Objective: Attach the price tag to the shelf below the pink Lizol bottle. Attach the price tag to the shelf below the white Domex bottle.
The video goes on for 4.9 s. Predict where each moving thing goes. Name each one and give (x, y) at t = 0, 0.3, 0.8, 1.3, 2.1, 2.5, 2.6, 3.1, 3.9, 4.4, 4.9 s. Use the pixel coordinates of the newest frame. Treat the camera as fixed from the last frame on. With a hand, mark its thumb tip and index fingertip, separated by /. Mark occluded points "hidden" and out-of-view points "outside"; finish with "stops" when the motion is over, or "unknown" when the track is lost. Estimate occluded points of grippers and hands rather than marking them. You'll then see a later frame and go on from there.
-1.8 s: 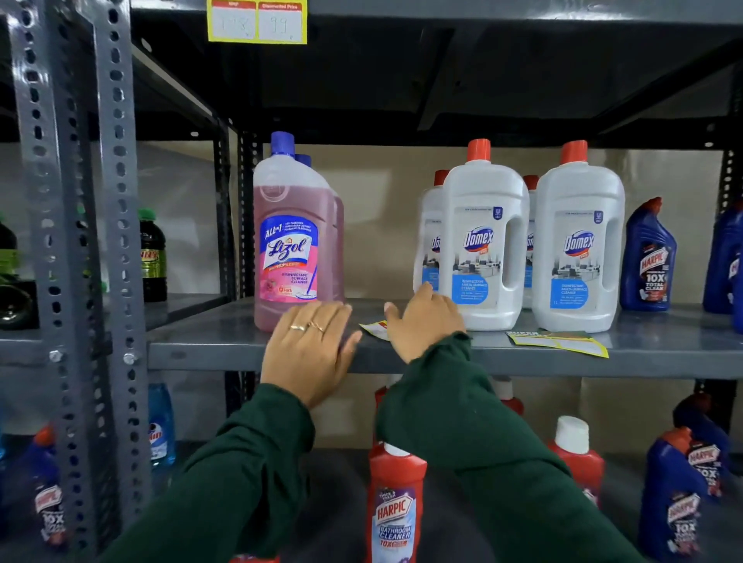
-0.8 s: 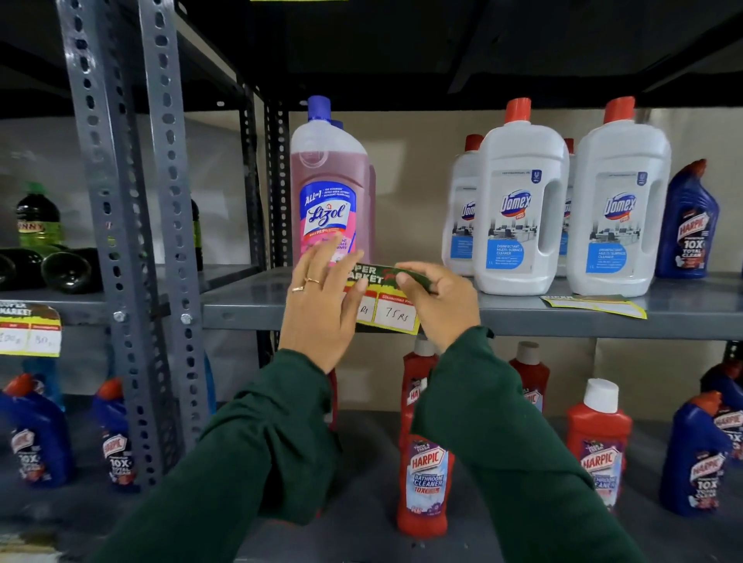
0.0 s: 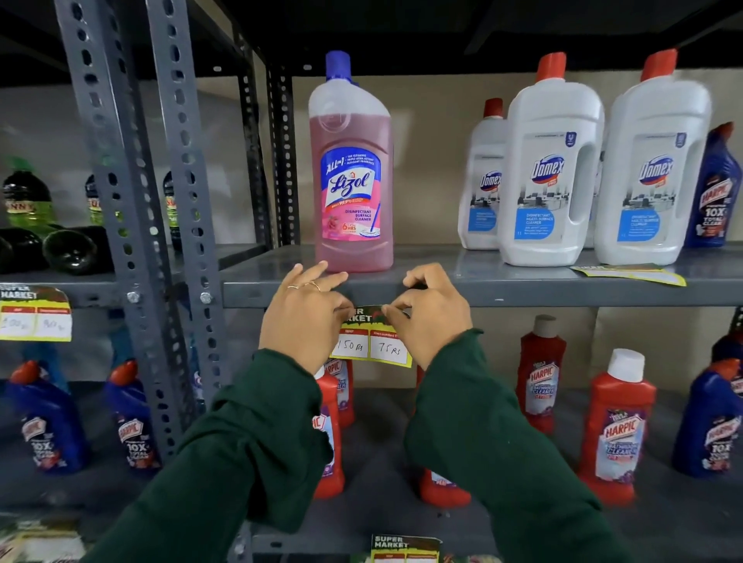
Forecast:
yellow price tag marked 150/75: (371, 337) (368, 327) (365, 310) (367, 310) (369, 310) stops
yellow price tag marked 200/160: (629, 274) (629, 274) (629, 274) (629, 274) (629, 274) (629, 274) (629, 274) (595, 272) (664, 296) (640, 316) (638, 332)
left hand: (343, 312)/(347, 315) (335, 304)/(343, 304) (346, 289)/(347, 287) (352, 278)/(353, 280) (329, 274)/(342, 266) (381, 245)/(391, 225) (462, 250)/(461, 230) (575, 281)/(552, 289) (679, 246)/(679, 269) (634, 291)/(635, 296) (611, 309)/(612, 309)
right hand: (388, 303)/(397, 307) (384, 292)/(395, 297) (388, 276)/(399, 275) (368, 274)/(394, 278) (416, 280)/(402, 264) (473, 257)/(459, 233) (525, 245)/(517, 224) (633, 263)/(622, 269) (663, 287)/(649, 279) (655, 304)/(647, 293) (649, 306)/(649, 308)

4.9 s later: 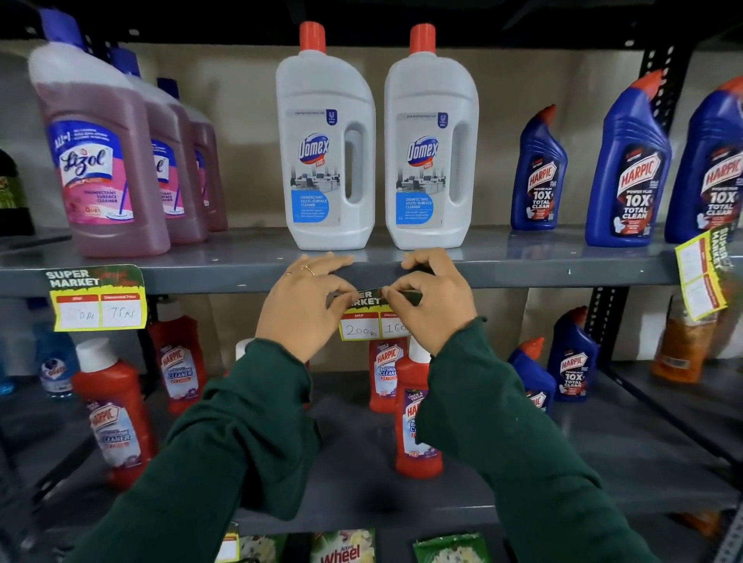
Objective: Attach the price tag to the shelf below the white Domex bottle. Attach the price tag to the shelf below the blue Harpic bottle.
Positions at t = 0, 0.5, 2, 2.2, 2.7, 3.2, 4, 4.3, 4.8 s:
yellow price tag marked 200/160: (373, 316) (368, 310) (373, 292) (375, 293) (383, 294) stops
yellow price tag marked 120/100: (704, 273) (704, 273) (704, 273) (704, 273) (704, 273) outside (690, 270) (724, 309) (703, 317)
left hand: (351, 293)/(355, 293) (349, 281)/(354, 287) (334, 261)/(337, 264) (327, 261)/(333, 260) (352, 254)/(362, 234) (607, 256)/(585, 247) (644, 258)/(619, 253) (719, 282)/(699, 280) (692, 292)/(679, 293)
right hand: (387, 289)/(393, 292) (384, 284)/(392, 289) (411, 257)/(409, 270) (419, 257)/(413, 270) (444, 248)/(432, 240) (695, 259)/(698, 222) (730, 271)/(729, 267) (742, 285)/(728, 276) (726, 289)/(722, 289)

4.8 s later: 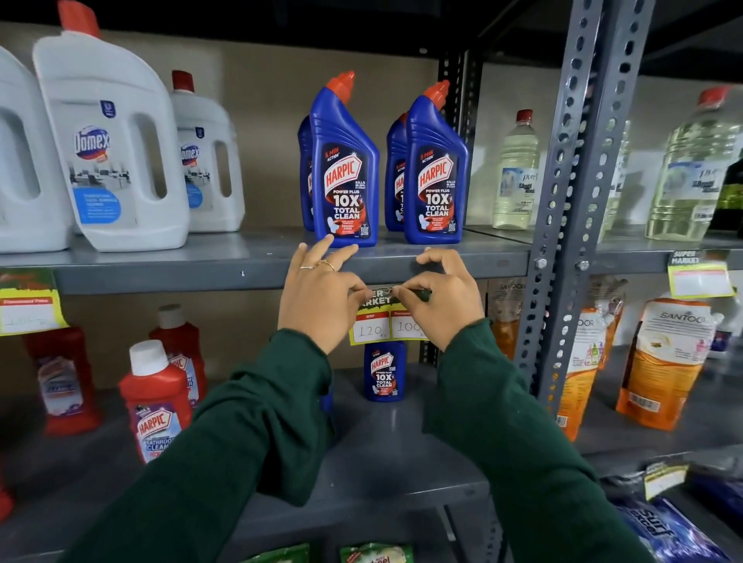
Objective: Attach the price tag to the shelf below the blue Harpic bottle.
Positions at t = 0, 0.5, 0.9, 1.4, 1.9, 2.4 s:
yellow price tag marked 120/100: (384, 316) (381, 300) (378, 286) stops
left hand: (369, 291)/(364, 293) (365, 270)/(358, 279) (367, 256)/(352, 264) (370, 251)/(368, 242) (343, 251)/(348, 242) (325, 256)/(341, 236)
right hand: (399, 288)/(405, 288) (395, 268)/(403, 272) (393, 255)/(402, 261) (387, 258)/(410, 249) (420, 251)/(413, 253) (430, 265)/(426, 242)

